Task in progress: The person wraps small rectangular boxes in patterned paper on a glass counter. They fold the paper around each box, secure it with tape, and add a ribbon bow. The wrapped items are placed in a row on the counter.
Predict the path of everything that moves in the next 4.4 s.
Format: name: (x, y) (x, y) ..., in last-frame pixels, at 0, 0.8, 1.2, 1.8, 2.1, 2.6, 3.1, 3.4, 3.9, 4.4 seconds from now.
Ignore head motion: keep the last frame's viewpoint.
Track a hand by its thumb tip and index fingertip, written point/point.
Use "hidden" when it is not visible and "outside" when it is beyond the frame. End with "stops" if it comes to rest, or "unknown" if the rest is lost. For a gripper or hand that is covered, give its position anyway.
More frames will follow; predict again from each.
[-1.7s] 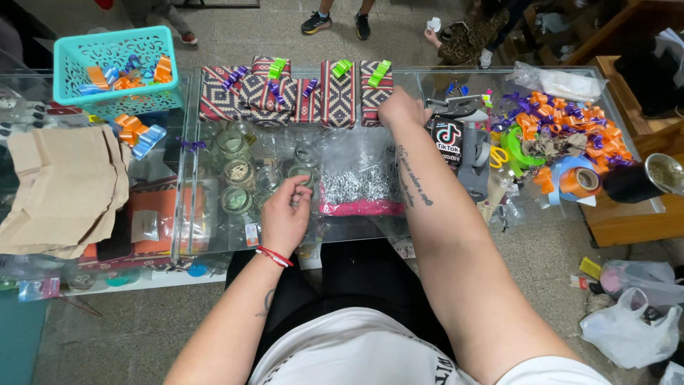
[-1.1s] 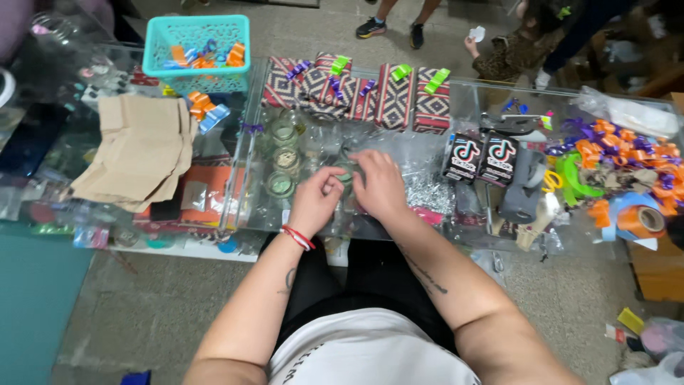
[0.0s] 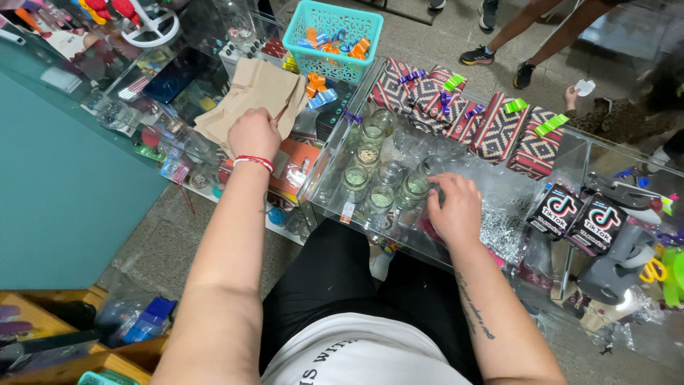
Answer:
patterned wrapping paper sheet with brown back: (254, 105) (425, 193) (437, 204) (437, 204) (437, 204) (437, 204) (437, 204) (437, 204) (437, 204) (430, 205)
black TikTok card box: (555, 211) (555, 211) (555, 211) (557, 211) (531, 198) (448, 200) (442, 205) (436, 207) stops
left hand: (272, 124)/(267, 126) (423, 230)/(424, 226) (413, 212)/(412, 187) (402, 200)/(407, 178) (397, 197)/(403, 192) (394, 195)/(401, 192) (392, 193)/(398, 191) (389, 189)/(396, 186) (387, 187)/(394, 184) (433, 221)/(433, 204)
right hand: (432, 193)/(429, 183) (461, 211)/(462, 202) (468, 234)/(466, 227) (545, 234)/(553, 211) (528, 221)/(529, 207) (443, 220)/(441, 208) (434, 224)/(439, 210) (430, 229)/(438, 210) (472, 233)/(453, 224) (466, 237)/(445, 232)

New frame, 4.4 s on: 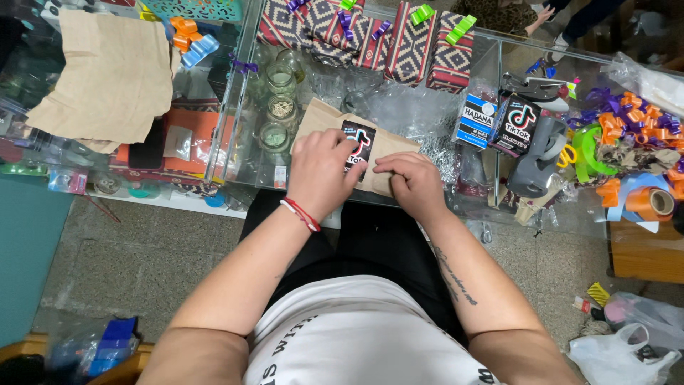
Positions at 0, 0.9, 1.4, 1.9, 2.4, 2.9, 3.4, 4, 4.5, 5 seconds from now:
patterned wrapping paper sheet with brown back: (356, 148) (359, 149) (360, 152) (361, 156) (362, 169) (361, 171) (364, 171) (367, 171) (361, 160) (362, 159)
left hand: (360, 166)/(356, 147) (347, 174)/(360, 165) (324, 126)/(317, 102) (340, 141)/(337, 118) (330, 144)/(342, 144) (332, 148)/(339, 154) (336, 160)/(344, 161) (331, 184)/(351, 171) (343, 189)/(341, 181) (340, 160)/(322, 177)
right hand: (397, 172)/(375, 173) (392, 179)/(390, 169) (407, 176)/(389, 165) (382, 143)/(391, 100) (388, 143)/(381, 133) (381, 162)/(372, 159) (381, 170)/(377, 161) (396, 169)/(383, 165) (389, 184)/(399, 178) (386, 162)/(384, 141)

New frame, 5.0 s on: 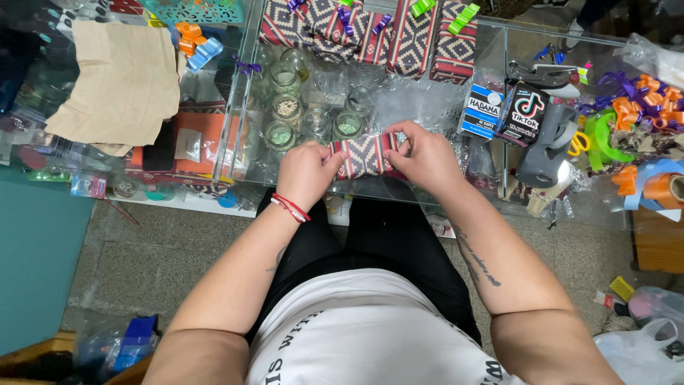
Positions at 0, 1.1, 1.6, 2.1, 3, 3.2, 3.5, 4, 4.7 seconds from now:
patterned wrapping paper sheet with brown back: (366, 155) (357, 154) (351, 150) (353, 142) (363, 143) stops
left hand: (343, 156)/(325, 174) (340, 159)/(321, 173) (331, 156)/(319, 168) (358, 161)/(349, 125) (374, 163)/(367, 123) stops
right hand: (389, 157)/(387, 136) (381, 157)/(366, 141) (376, 159)/(363, 133) (366, 151)/(357, 127) (385, 167)/(384, 157) (382, 164)/(383, 158) (383, 159)/(383, 154) (382, 146)/(383, 142) (388, 141)/(381, 139)

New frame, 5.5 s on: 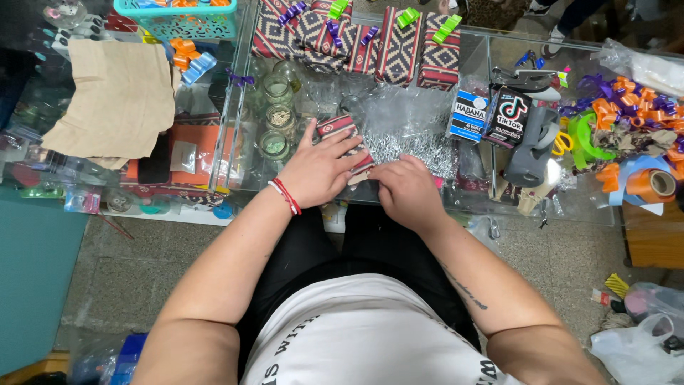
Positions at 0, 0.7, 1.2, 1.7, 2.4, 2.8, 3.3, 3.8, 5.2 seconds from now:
patterned wrapping paper sheet with brown back: (346, 147) (348, 146) (349, 144) (348, 143) (351, 143) (352, 143) (349, 143) (347, 144) (330, 159)
left hand: (350, 175)/(369, 154) (355, 175)/(367, 137) (367, 174)/(371, 146) (366, 154)/(373, 141) (366, 155)/(373, 129) (364, 153)/(372, 129) (364, 153)/(371, 129) (359, 157)/(373, 133) (305, 143)/(316, 129)
right hand: (382, 186)/(371, 177) (369, 152)/(368, 146) (379, 154)/(375, 157) (538, 182)/(553, 175) (548, 177)/(545, 175) (527, 181)/(524, 186) (521, 181)/(516, 185) (504, 192)/(503, 189) (343, 197)/(344, 187)

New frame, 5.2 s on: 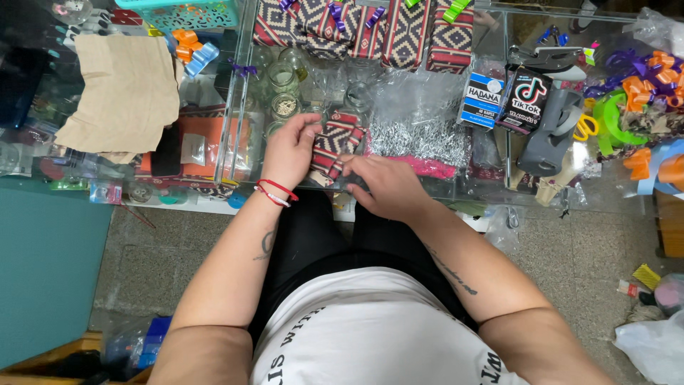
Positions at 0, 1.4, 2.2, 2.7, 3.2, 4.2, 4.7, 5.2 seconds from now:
patterned wrapping paper sheet with brown back: (335, 148) (353, 141) (344, 139) (345, 132) (349, 129) (342, 129) stops
left hand: (309, 131)/(320, 117) (348, 166)/(342, 166) (331, 162)/(330, 158) (328, 157)/(326, 132) (346, 143)/(344, 141) (333, 153)/(343, 150) (331, 155)/(341, 150) (328, 156)/(334, 148)
right hand: (347, 186)/(349, 176) (370, 178)/(373, 167) (365, 153)/(364, 143) (363, 154)/(359, 139) (365, 154)/(361, 139) (367, 153)/(361, 140) (363, 156)/(354, 150) (364, 155)/(354, 150)

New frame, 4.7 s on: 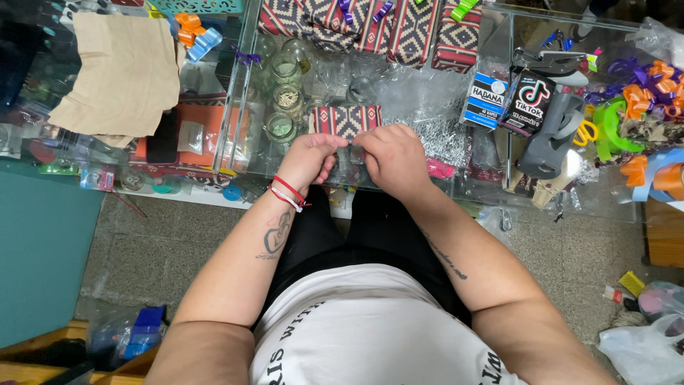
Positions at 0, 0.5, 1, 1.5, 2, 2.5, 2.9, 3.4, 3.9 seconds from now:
left hand: (333, 148)/(343, 143) (330, 148)/(337, 141) (344, 141)/(339, 142) (330, 135)/(331, 137) (349, 142)/(361, 108) (358, 149)/(363, 110) stops
right hand: (366, 150)/(357, 144) (366, 149)/(357, 143) (370, 150)/(359, 141) (379, 144)/(375, 133) (373, 146)/(369, 135) (365, 141)/(369, 138) (368, 137)/(371, 137) (371, 128)/(373, 125) (375, 116)/(378, 114)

